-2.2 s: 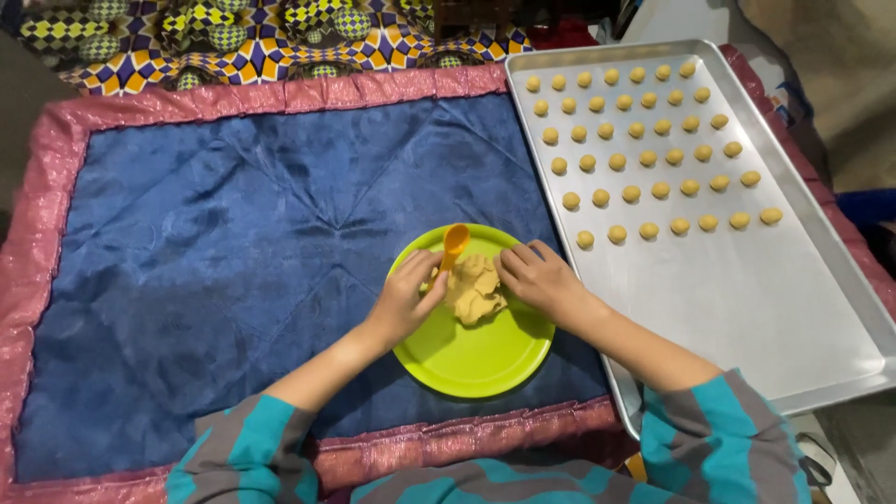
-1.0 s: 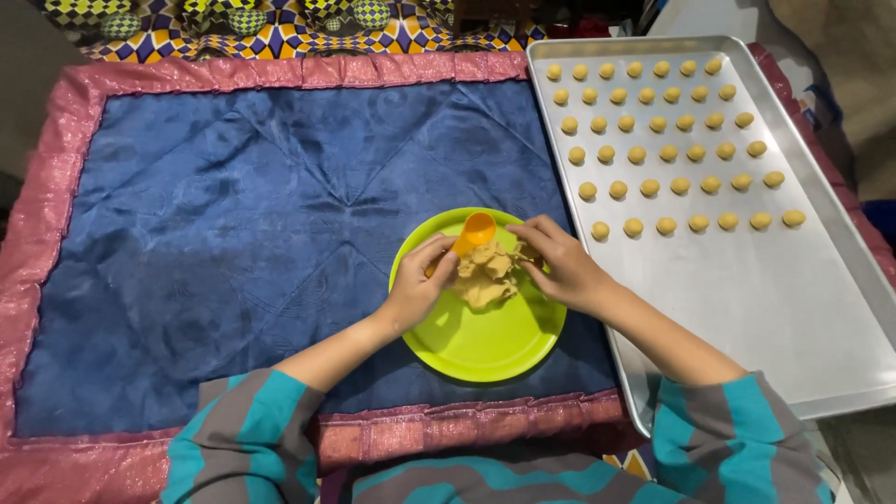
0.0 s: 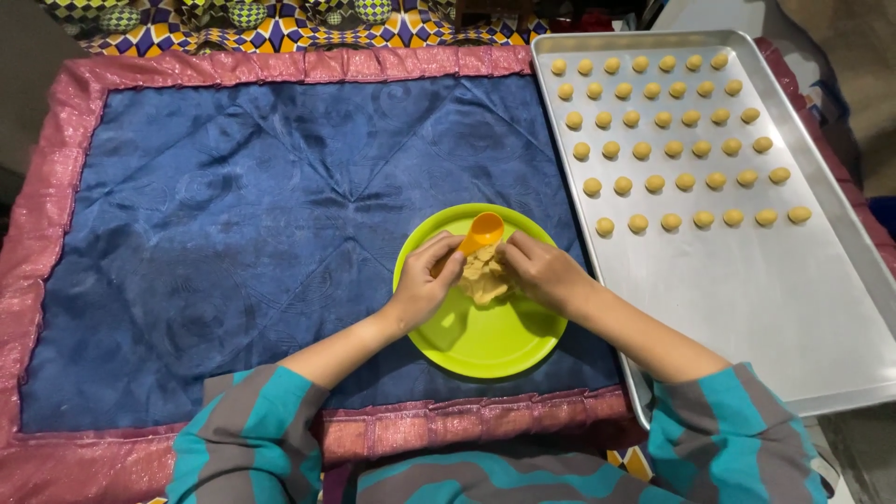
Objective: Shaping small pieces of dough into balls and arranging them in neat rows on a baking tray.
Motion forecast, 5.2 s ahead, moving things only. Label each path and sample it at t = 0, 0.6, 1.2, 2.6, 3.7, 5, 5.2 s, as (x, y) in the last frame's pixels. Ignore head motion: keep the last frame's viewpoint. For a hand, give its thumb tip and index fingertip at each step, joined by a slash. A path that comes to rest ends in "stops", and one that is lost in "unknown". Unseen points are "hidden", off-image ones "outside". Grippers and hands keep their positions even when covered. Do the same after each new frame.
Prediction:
right hand: (501, 257)/(499, 253) (524, 253)/(501, 238) (525, 257)/(506, 238) (510, 266)/(488, 257) (531, 232)/(517, 228) (539, 226)/(534, 244) (535, 231)/(522, 235)

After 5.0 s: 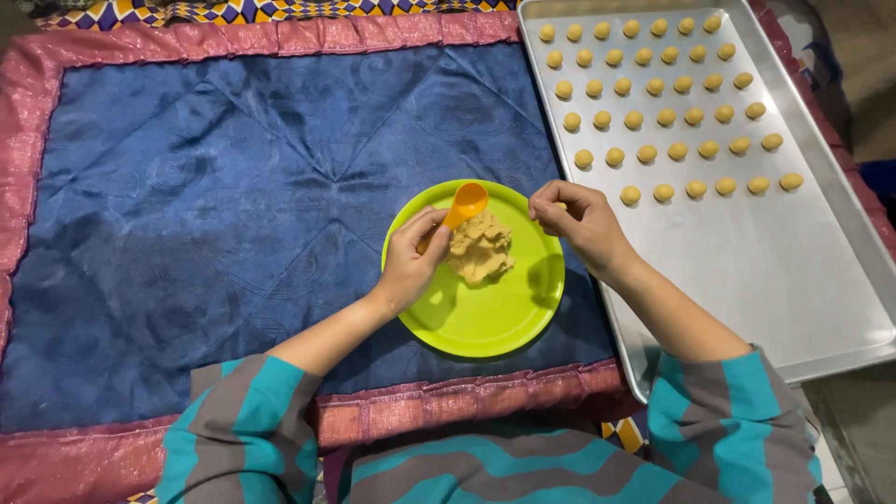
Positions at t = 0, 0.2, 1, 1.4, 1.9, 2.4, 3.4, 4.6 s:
orange measuring spoon: (462, 207) (462, 207) (464, 209) (485, 212) (487, 222) (490, 216) (497, 225) (496, 227)
small piece of dough: (543, 209) (545, 206) (535, 217) (509, 195) (500, 208) (505, 209) (515, 212) (514, 213)
left hand: (446, 224)/(462, 217) (446, 224)/(461, 216) (449, 227)/(464, 216) (472, 226)/(486, 213) (476, 238)/(487, 223) (478, 239)/(484, 223) (486, 243)/(495, 228) (485, 247)/(494, 231)
right hand: (537, 198)/(531, 218) (533, 205)/(519, 208) (531, 221)/(516, 206) (516, 201)/(508, 168) (501, 204)/(502, 200) (509, 214)/(507, 184) (513, 214)/(498, 199) (504, 221)/(496, 203)

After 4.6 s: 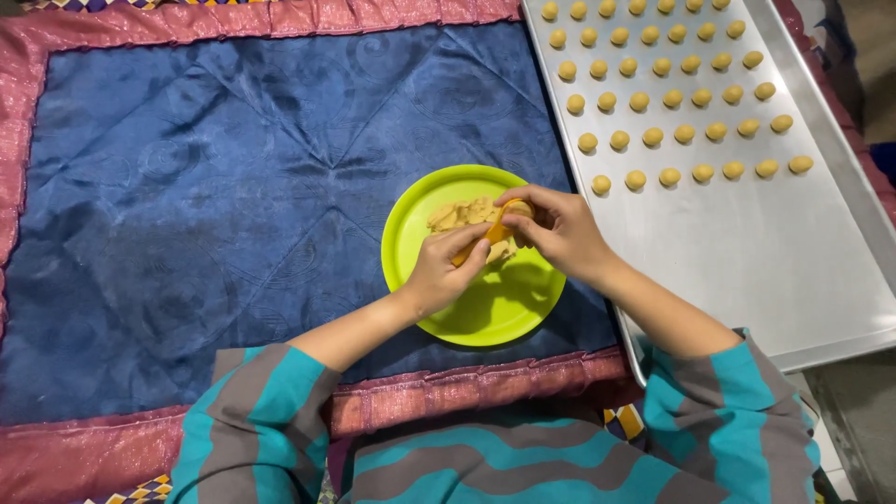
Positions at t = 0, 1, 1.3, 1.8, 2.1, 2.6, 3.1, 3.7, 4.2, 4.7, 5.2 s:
orange measuring spoon: (498, 228) (496, 215) (486, 201) (506, 211) (507, 213) (480, 220) stops
small piece of dough: (517, 209) (520, 206) (542, 176) (516, 183) (533, 175) (566, 165) (521, 171) hidden hidden hidden hidden
left hand: (486, 244)/(496, 227) (476, 237)/(487, 218) (458, 223)/(478, 201) (469, 235)/(497, 207) (469, 229)/(495, 204) (494, 166)/(472, 91) (521, 104)/(588, 12) (529, 145)/(556, 107) (525, 168)/(593, 122) (530, 142)/(576, 140) (553, 243)/(642, 183)
right hand: (506, 217)/(498, 198) (515, 208)/(504, 189) (540, 184)/(525, 165) (505, 221)/(509, 163) (527, 193)/(520, 159) (563, 165)/(546, 162) (517, 182)/(508, 150) (518, 213)/(505, 110) (525, 250)/(493, 125) (517, 178)/(509, 106) (533, 280)/(469, 163)

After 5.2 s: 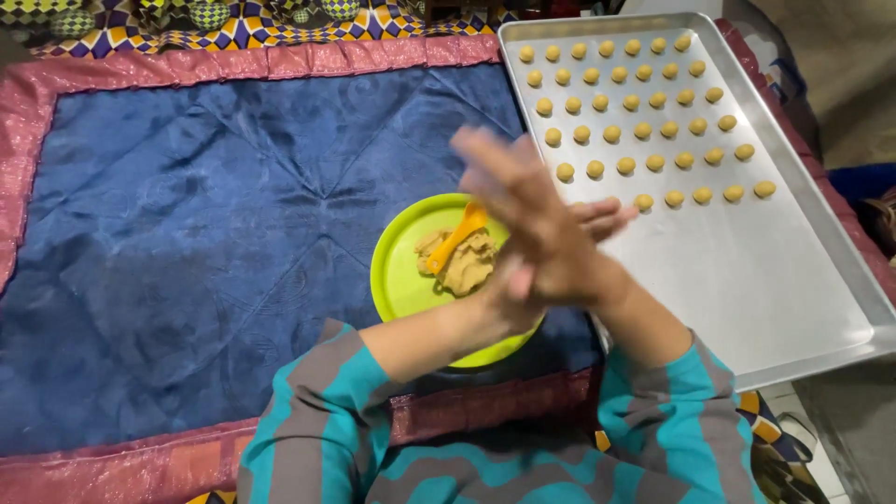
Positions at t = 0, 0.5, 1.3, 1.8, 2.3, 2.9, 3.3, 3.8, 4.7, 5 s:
left hand: (532, 256)/(609, 204) (510, 196)/(553, 144) (523, 225)/(588, 186) (500, 266)/(540, 135) (545, 194)/(600, 164) (553, 211)/(587, 181) (529, 189)/(569, 156) (554, 216)/(605, 144) (558, 198)/(600, 175) (562, 231)/(590, 187)
right hand: (512, 284)/(454, 184) (493, 330)/(444, 204) (495, 239)/(473, 159) (499, 330)/(442, 216) (512, 273)/(486, 161) (510, 271)/(476, 173) (513, 271)/(478, 167) (520, 268)/(490, 159) (522, 273)/(486, 167) (517, 294)/(471, 189)

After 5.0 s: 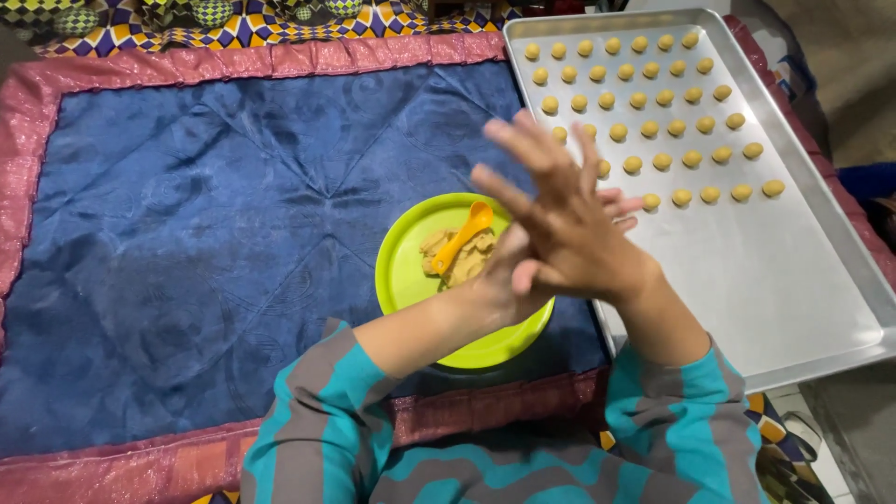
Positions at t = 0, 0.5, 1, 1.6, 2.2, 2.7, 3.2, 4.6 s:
small piece of dough: hidden hidden hidden hidden (517, 190) (576, 170) hidden (578, 200)
left hand: (557, 230)/(586, 185) (524, 201)/(552, 177) (512, 238)/(584, 144) (514, 272)/(580, 172) (506, 146)/(539, 103) (578, 184)/(602, 154) (568, 188)/(587, 150) (565, 198)/(594, 151)
right hand: (512, 296)/(464, 189) (508, 280)/(462, 184) (515, 264)/(483, 153) (507, 309)/(451, 202) (508, 213)/(504, 161) (557, 183)/(571, 139) (544, 187)/(565, 151) (549, 185)/(564, 169)

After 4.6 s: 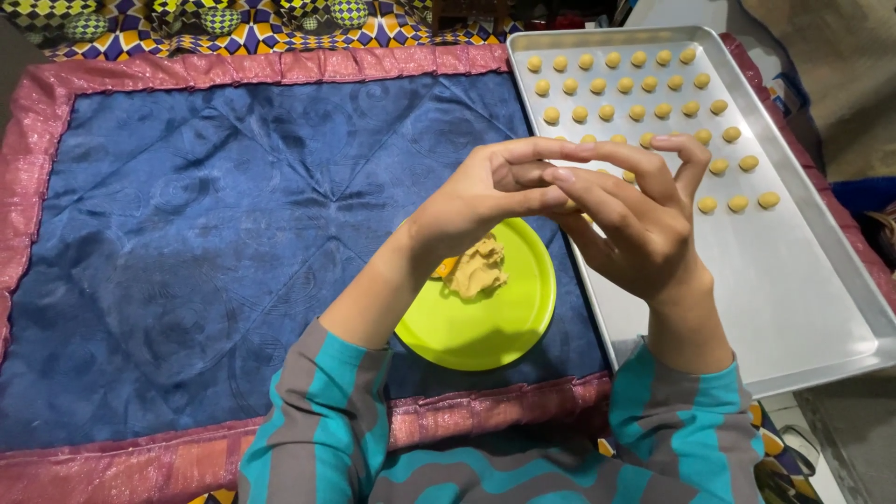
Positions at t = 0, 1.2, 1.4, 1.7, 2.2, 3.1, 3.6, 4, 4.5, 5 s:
left hand: (557, 203)/(586, 159) (553, 195)/(578, 160) (558, 198)/(577, 158) (552, 205)/(586, 174) (557, 205)/(580, 178) (558, 203)/(578, 174) (560, 201)/(578, 178) (562, 207)/(584, 182) (559, 208)/(584, 172) (554, 202)/(582, 162)
right hand: (542, 190)/(556, 174) (547, 192)/(561, 175) (542, 187)/(558, 176) (537, 198)/(556, 181) (530, 194)/(558, 174) (525, 198)/(549, 182) (528, 197)/(555, 180) (536, 187)/(563, 172) (537, 185)/(564, 173) (531, 195)/(561, 172)

